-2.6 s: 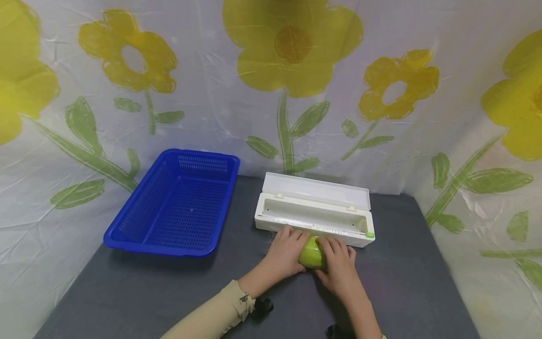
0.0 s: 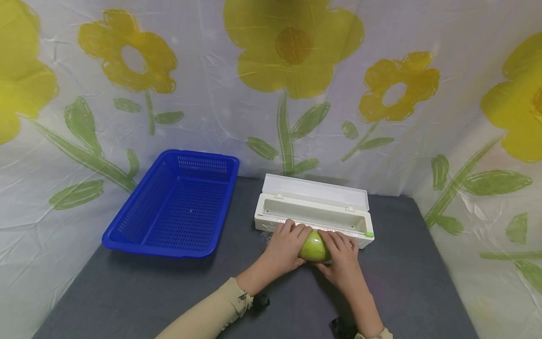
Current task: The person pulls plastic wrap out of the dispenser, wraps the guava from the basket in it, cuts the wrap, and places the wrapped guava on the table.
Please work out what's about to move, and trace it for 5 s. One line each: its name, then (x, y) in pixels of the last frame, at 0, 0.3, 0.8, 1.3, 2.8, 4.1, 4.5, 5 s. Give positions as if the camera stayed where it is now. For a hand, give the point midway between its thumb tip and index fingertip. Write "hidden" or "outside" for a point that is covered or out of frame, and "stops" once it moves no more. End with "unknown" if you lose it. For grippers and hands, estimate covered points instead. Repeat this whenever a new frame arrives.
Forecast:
green guava: (314, 246) (313, 247) (312, 248) (312, 248) (311, 248) (322, 249) (327, 251) (325, 260)
clear plastic wrap sheet: (313, 244) (313, 244) (311, 245) (310, 245) (310, 245) (320, 250) (324, 251) (328, 258)
left hand: (304, 245) (303, 245) (305, 246) (301, 246) (293, 244) (315, 244) (324, 243) (341, 234)
right hand: (311, 248) (310, 248) (310, 248) (307, 249) (314, 249) (359, 232) stops

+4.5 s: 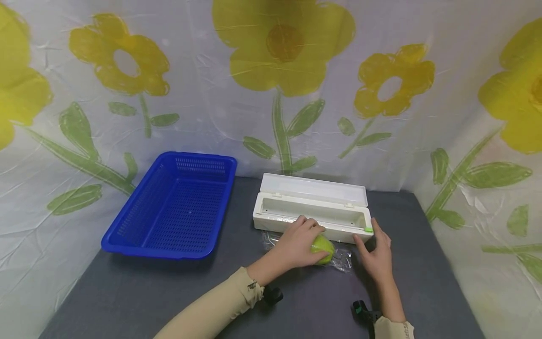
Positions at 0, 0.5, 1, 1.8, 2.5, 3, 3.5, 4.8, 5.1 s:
green guava: (319, 250) (309, 258) stops
left hand: (322, 241) (339, 232) (350, 224) (355, 230) (362, 233) (357, 230) (354, 229) (319, 224) (311, 222)

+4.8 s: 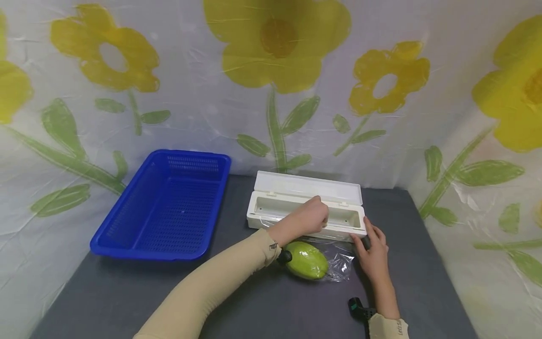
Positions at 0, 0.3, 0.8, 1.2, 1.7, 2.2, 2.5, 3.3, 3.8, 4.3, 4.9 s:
clear plastic wrap sheet: (308, 254) (308, 254) (308, 254) (308, 254) (308, 254) (308, 254) (308, 254) (294, 256) (296, 251) (297, 251) (298, 255)
left hand: (314, 223) (306, 220) (291, 218) (278, 218) (270, 218) (259, 218) (251, 216) (257, 211) (265, 218) (265, 218) (261, 217)

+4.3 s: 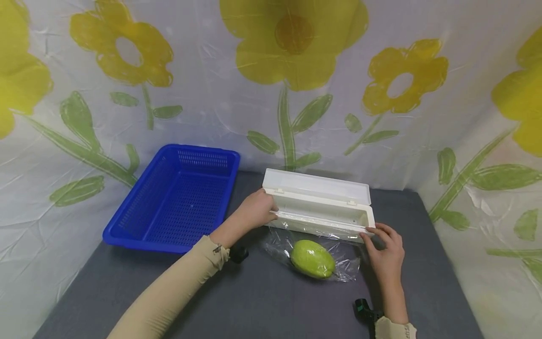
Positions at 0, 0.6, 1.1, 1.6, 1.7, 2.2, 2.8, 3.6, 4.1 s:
green guava: (313, 259) (313, 259) (313, 259) (313, 259) (313, 259) (313, 259) (312, 262) (306, 280) (307, 278)
clear plastic wrap sheet: (313, 250) (313, 249) (312, 250) (313, 251) (313, 251) (312, 254) (311, 256) (308, 269) (308, 269)
left hand: (273, 216) (269, 215) (270, 214) (269, 219) (269, 219) (266, 223) (263, 229) (260, 236) (256, 240)
right hand: (359, 232) (361, 233) (359, 233) (362, 237) (362, 238) (363, 247) (364, 249) (361, 259) (362, 263)

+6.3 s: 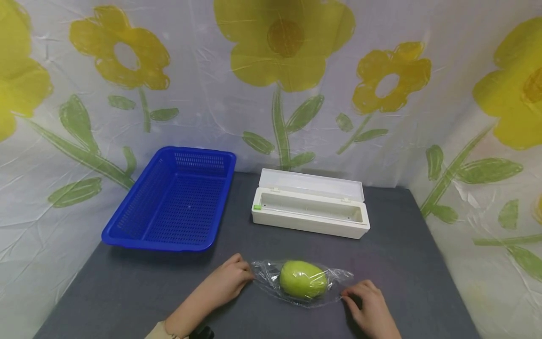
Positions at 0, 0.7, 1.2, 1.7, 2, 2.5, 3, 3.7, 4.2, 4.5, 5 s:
green guava: (303, 280) (302, 270) stops
clear plastic wrap sheet: (302, 282) (301, 272) (302, 274) (303, 274) (303, 274) (302, 273) stops
left hand: (248, 278) (252, 270) (248, 276) (266, 267) (286, 269) (297, 268) (290, 270) (286, 267) (282, 268) (294, 268) (297, 269)
right hand: (337, 295) (329, 282) (335, 282) (343, 269) (314, 265) (294, 267) (297, 272) (288, 264) (293, 271) (297, 274) (296, 265)

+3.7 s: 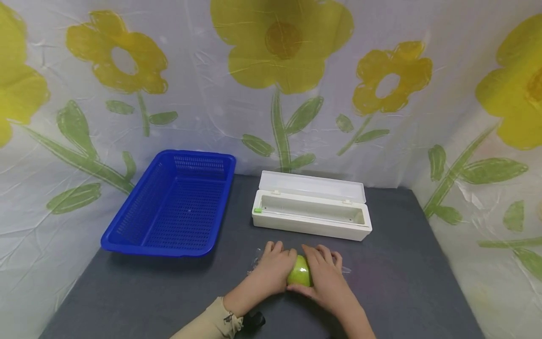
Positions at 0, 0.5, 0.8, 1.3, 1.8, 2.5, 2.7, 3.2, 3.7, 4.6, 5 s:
left hand: (287, 271) (283, 272) (295, 272) (298, 273) (299, 273) (287, 267) (293, 269) (289, 270) (294, 268) stops
right hand: (289, 267) (294, 274) (299, 278) (297, 268) (298, 271) (300, 271) (298, 268) (301, 271) (300, 271) (301, 272) (295, 273)

